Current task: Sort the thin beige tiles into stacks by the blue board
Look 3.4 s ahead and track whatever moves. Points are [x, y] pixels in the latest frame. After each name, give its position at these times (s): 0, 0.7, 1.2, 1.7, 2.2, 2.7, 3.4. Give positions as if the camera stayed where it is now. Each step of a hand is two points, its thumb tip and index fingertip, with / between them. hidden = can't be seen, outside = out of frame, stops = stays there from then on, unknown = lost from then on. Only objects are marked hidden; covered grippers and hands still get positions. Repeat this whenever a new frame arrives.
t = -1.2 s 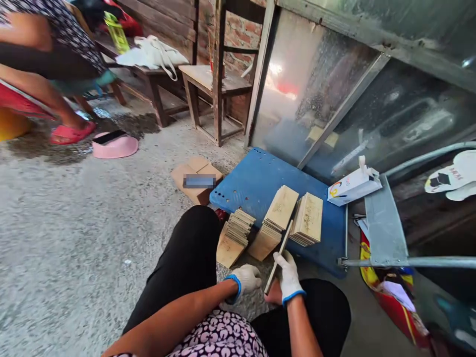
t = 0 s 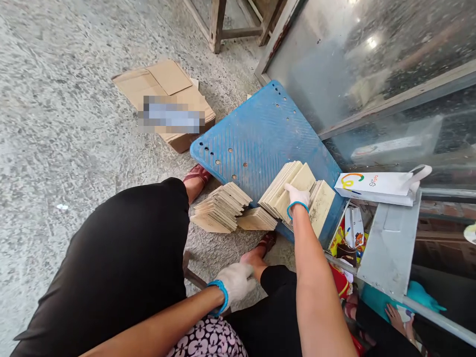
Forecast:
thin beige tile: [254, 220] [254, 220] [254, 220] [254, 220] [256, 220] [254, 224] [249, 230]
right hand: [288, 186]/[301, 188] [283, 184]/[302, 188] [297, 189]/[304, 191] [276, 227]/[274, 229] [276, 227]/[273, 230] [274, 231]/[272, 231] [261, 243]/[261, 239]

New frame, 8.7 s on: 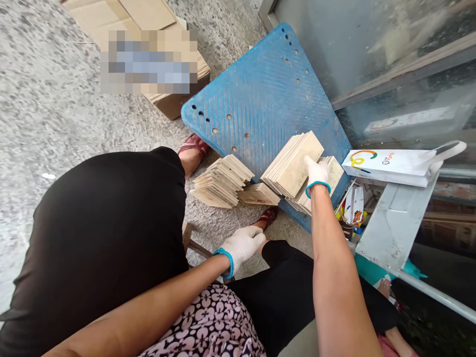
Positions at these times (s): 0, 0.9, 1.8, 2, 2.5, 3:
thin beige tile: [257, 195] [262, 197] [257, 206] [256, 208] [260, 219] [277, 251]
left hand: [261, 238]/[264, 241] [255, 239]/[252, 247] [256, 240]/[252, 246] [255, 240]/[252, 246] [244, 223]/[237, 217] [273, 237]/[266, 240]
right hand: [310, 158]/[313, 160] [277, 209]/[276, 203] [262, 214]/[265, 211] [261, 215]/[261, 211] [273, 221]/[271, 221] [303, 225]/[302, 225]

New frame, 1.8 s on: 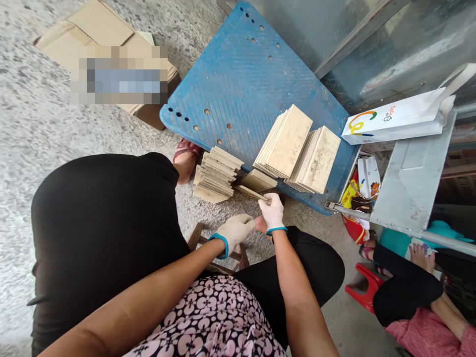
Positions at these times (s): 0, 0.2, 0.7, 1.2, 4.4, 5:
thin beige tile: [251, 192] [251, 194] [256, 203] [269, 228] [289, 141] [291, 141]
left hand: [255, 224]/[253, 231] [254, 224]/[253, 231] [242, 211]/[236, 207] [266, 216]/[262, 222] [256, 218]/[262, 222] [256, 218]/[260, 223]
right hand: [261, 200]/[264, 197] [260, 201]/[260, 198] [271, 204]/[269, 204] [296, 200]/[298, 200] [284, 131]/[299, 130] [278, 187]/[279, 187]

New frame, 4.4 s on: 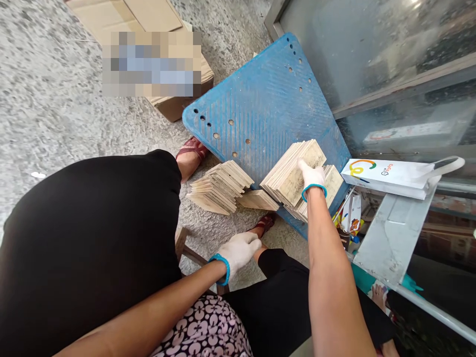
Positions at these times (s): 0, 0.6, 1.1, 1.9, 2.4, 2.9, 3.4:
thin beige tile: [257, 200] [257, 200] [256, 199] [252, 208] [249, 214] [262, 226] [274, 258]
left hand: [256, 243]/[260, 247] [257, 244]/[259, 248] [255, 245]/[255, 253] [257, 246]/[252, 255] [255, 246]/[251, 255] [251, 239]/[250, 240] [264, 249]/[266, 232]
right hand: [300, 162]/[311, 163] [281, 213]/[281, 213] [279, 207]/[276, 209] [272, 219]/[269, 217] [260, 228]/[259, 223] [277, 237]/[274, 235] [318, 271]/[314, 263]

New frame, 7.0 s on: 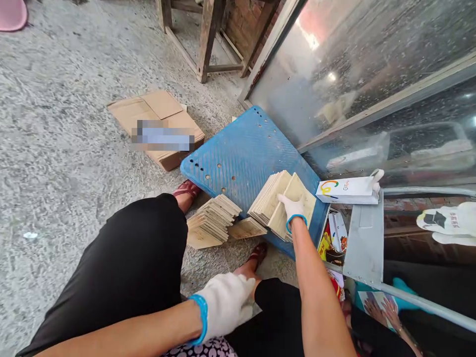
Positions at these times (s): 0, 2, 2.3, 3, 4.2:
thin beige tile: [292, 205] [283, 198] stops
thin beige tile: [246, 229] [246, 229] [246, 229] [245, 235] [259, 271]

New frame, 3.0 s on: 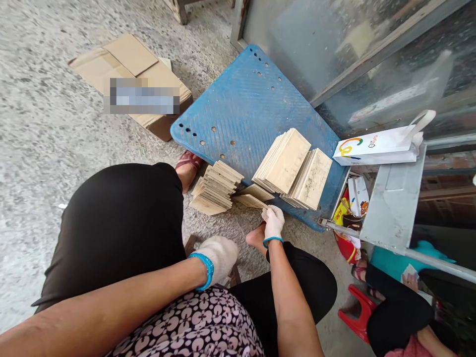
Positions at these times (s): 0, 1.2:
thin beige tile: [250, 201] [259, 236]
left hand: [227, 270]/[228, 258] [259, 227]/[252, 230]
right hand: [268, 207]/[269, 207] [292, 223]/[291, 220]

